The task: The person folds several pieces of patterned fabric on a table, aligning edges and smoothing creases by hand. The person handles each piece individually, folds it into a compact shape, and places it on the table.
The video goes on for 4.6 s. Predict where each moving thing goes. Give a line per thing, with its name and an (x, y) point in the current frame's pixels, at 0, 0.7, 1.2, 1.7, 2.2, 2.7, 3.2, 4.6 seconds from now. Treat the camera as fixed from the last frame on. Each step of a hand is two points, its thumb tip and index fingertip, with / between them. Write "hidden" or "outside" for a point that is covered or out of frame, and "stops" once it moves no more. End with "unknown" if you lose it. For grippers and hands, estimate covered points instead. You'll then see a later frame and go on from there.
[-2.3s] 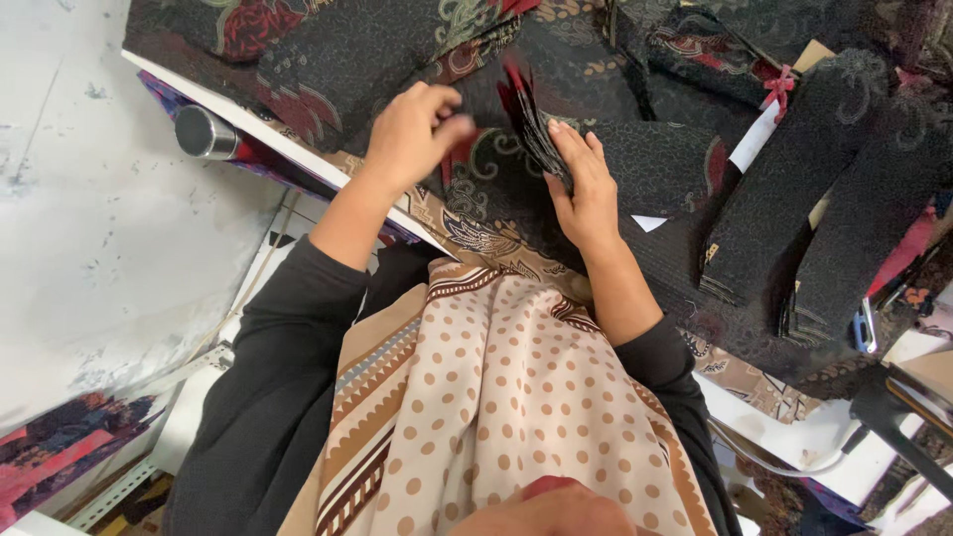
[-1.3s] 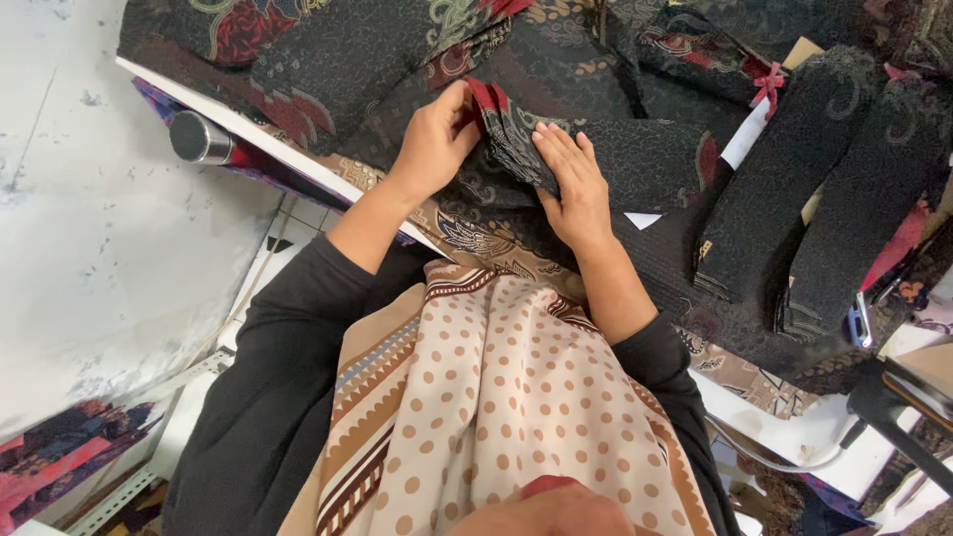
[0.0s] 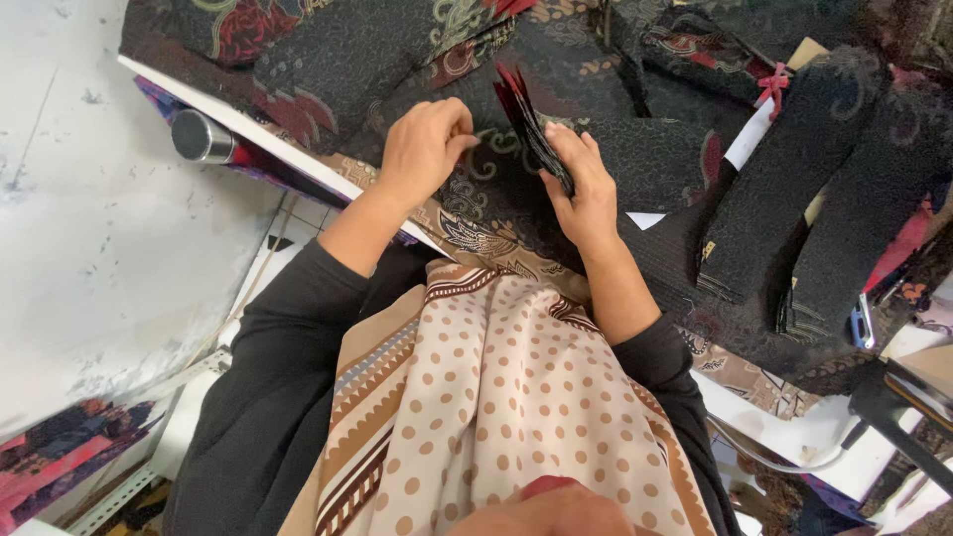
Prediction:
stack of black patterned fabric strips with red tips: (610, 161) (607, 158) (611, 161) (608, 161) (604, 158) (619, 153) (654, 152) outside
left hand: (480, 143)/(463, 126) (497, 116)/(501, 86) (470, 165)/(460, 152) (481, 147)/(470, 132) (501, 107)/(511, 81) (473, 155)/(464, 130) (499, 172)/(512, 127) (556, 14)/outside
right hand: (547, 171)/(551, 132) (525, 193)/(537, 129) (552, 171)/(555, 126) (551, 181)/(547, 127) (522, 200)/(543, 127) (572, 158)/(584, 134) (532, 236)/(541, 155) (732, 193)/(762, 172)

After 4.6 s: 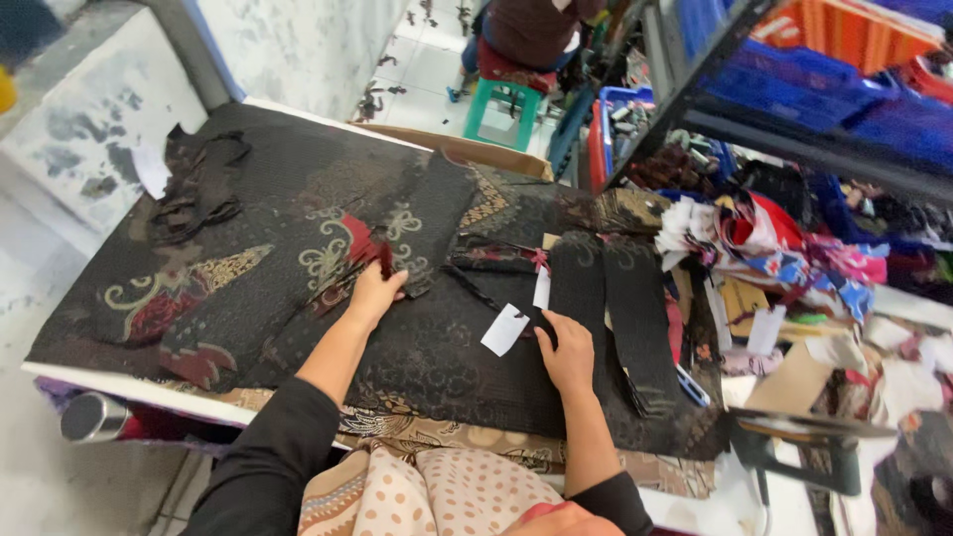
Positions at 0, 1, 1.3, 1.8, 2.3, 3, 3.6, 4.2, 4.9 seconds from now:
stack of black patterned fabric strips with red tips: (421, 223) (358, 234) stops
stack of black patterned fabric strips with red tips: (283, 305) (361, 303) (426, 323) (425, 342) (426, 351) (424, 350) (427, 355) (445, 353) (435, 347)
left hand: (401, 270)/(392, 260) (351, 349)/(336, 299) (403, 337)/(407, 291) (395, 323)/(382, 313) (369, 369)/(355, 356) (357, 358)/(348, 342) (367, 365)/(364, 330) (359, 361)/(342, 361) (351, 341)/(341, 347)
right hand: (540, 329)/(547, 312) (476, 357)/(484, 317) (514, 329)/(496, 312) (459, 334)/(464, 294) (403, 394)/(403, 331) (434, 342)/(420, 319) (412, 373)/(394, 335) (454, 340)/(456, 359) (441, 345)/(437, 340)

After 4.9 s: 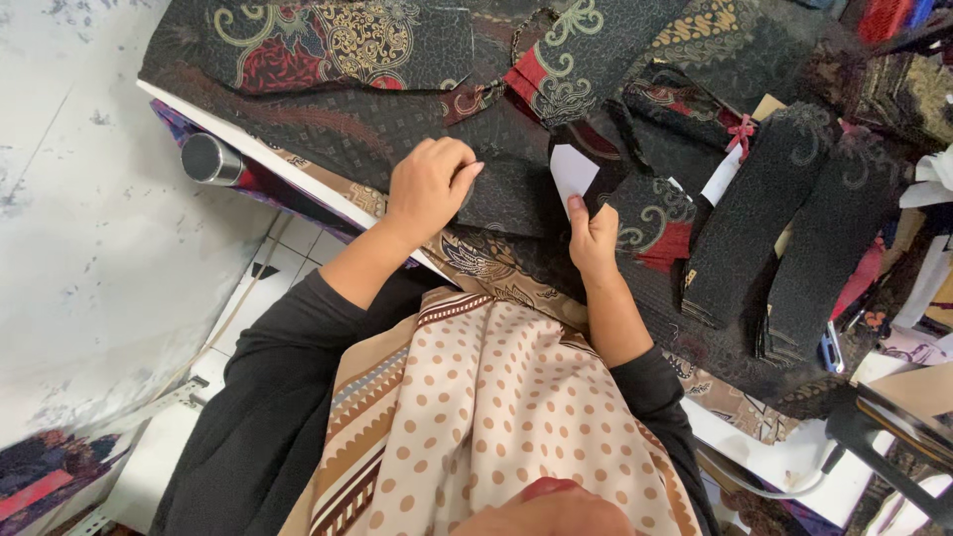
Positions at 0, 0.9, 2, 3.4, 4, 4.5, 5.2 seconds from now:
left hand: (477, 166)/(464, 169) (489, 185)/(482, 181) (486, 196)/(477, 171) (512, 154)/(505, 161) (487, 186)/(469, 180) (516, 139)/(517, 142) (489, 177)/(475, 163)
right hand: (575, 197)/(570, 188) (573, 197)/(571, 194) (563, 198)/(565, 186) (524, 232)/(541, 176) (551, 204)/(563, 175) (517, 233)/(542, 175) (550, 214)/(552, 174)

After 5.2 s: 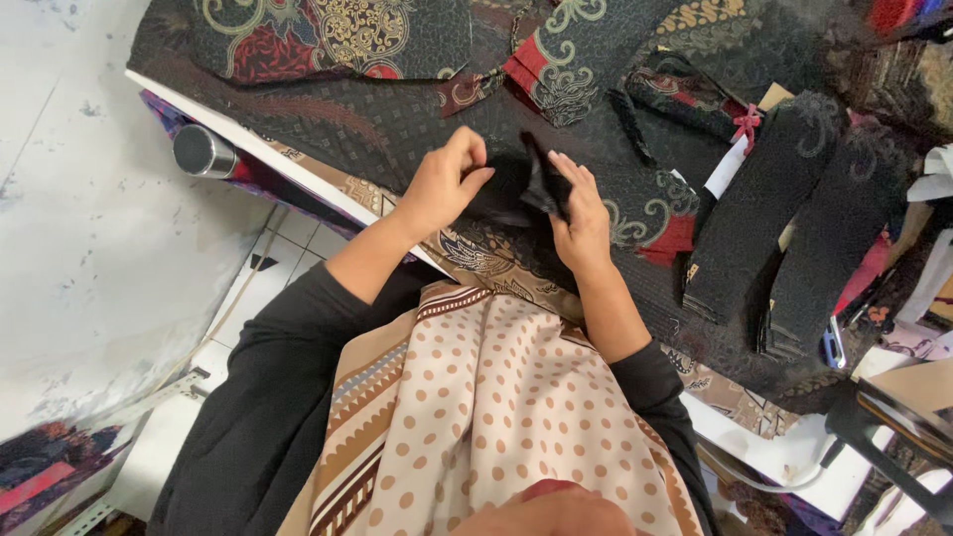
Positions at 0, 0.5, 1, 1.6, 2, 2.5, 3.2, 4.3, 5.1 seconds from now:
left hand: (490, 172)/(475, 158) (483, 170)/(470, 136) (493, 152)/(484, 155) (483, 176)/(468, 153) (493, 165)/(475, 164) (526, 160)/(518, 151) (530, 135)/(507, 147) (490, 162)/(472, 164) (500, 148)/(504, 115)
right hand: (552, 209)/(554, 168) (571, 193)/(578, 186) (554, 209)/(554, 163) (576, 190)/(579, 186) (566, 192)/(571, 189) (510, 241)/(552, 156) (549, 210)/(552, 156) (552, 199)/(564, 169) (548, 199)/(563, 167)

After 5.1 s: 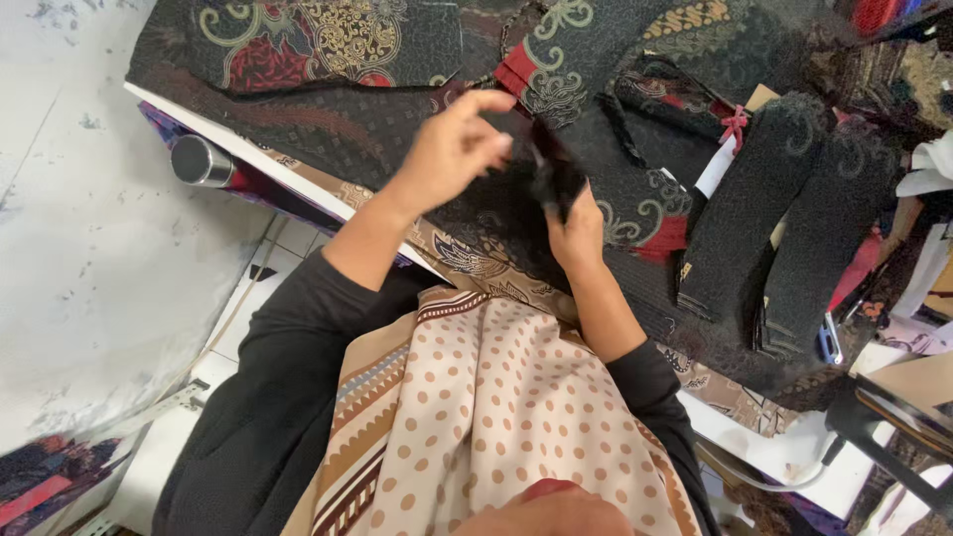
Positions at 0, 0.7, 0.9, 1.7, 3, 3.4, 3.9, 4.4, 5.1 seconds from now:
left hand: (499, 145)/(503, 112) (476, 180)/(467, 131) (488, 173)/(482, 138) (503, 128)/(503, 128) (471, 174)/(457, 168) (473, 158)/(464, 160) (474, 149)/(459, 151) (478, 181)/(465, 150) (470, 174)/(453, 168)
right hand: (547, 196)/(562, 164) (552, 191)/(568, 159) (550, 197)/(559, 163) (543, 194)/(552, 166) (563, 187)/(571, 186) (552, 191)/(568, 158) (559, 187)/(567, 181) (552, 188)/(572, 155) (565, 187)/(573, 171)

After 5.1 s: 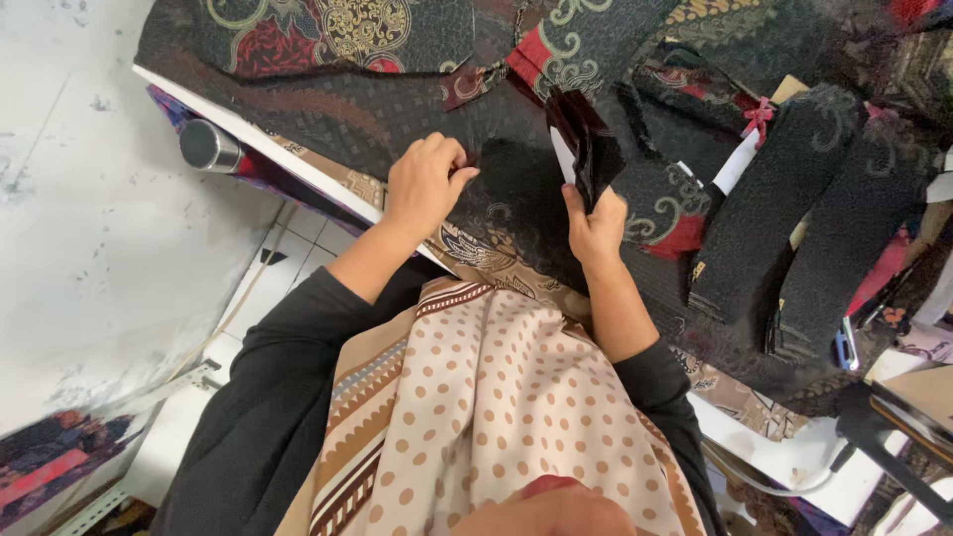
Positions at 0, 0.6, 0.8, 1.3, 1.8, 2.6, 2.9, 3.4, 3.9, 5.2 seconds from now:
left hand: (473, 175)/(456, 169) (486, 163)/(481, 144) (481, 161)/(473, 156) (483, 143)/(476, 117) (489, 139)/(482, 123) (492, 167)/(495, 111) (468, 168)/(456, 152) (473, 166)/(469, 144) (482, 169)/(462, 164) (489, 145)/(482, 146)
right hand: (568, 188)/(577, 172) (556, 197)/(570, 161) (553, 196)/(563, 161) (553, 207)/(556, 160) (560, 184)/(570, 174) (517, 202)/(542, 153) (569, 179)/(573, 177) (552, 196)/(568, 162) (548, 211)/(556, 161) (529, 217)/(543, 158)

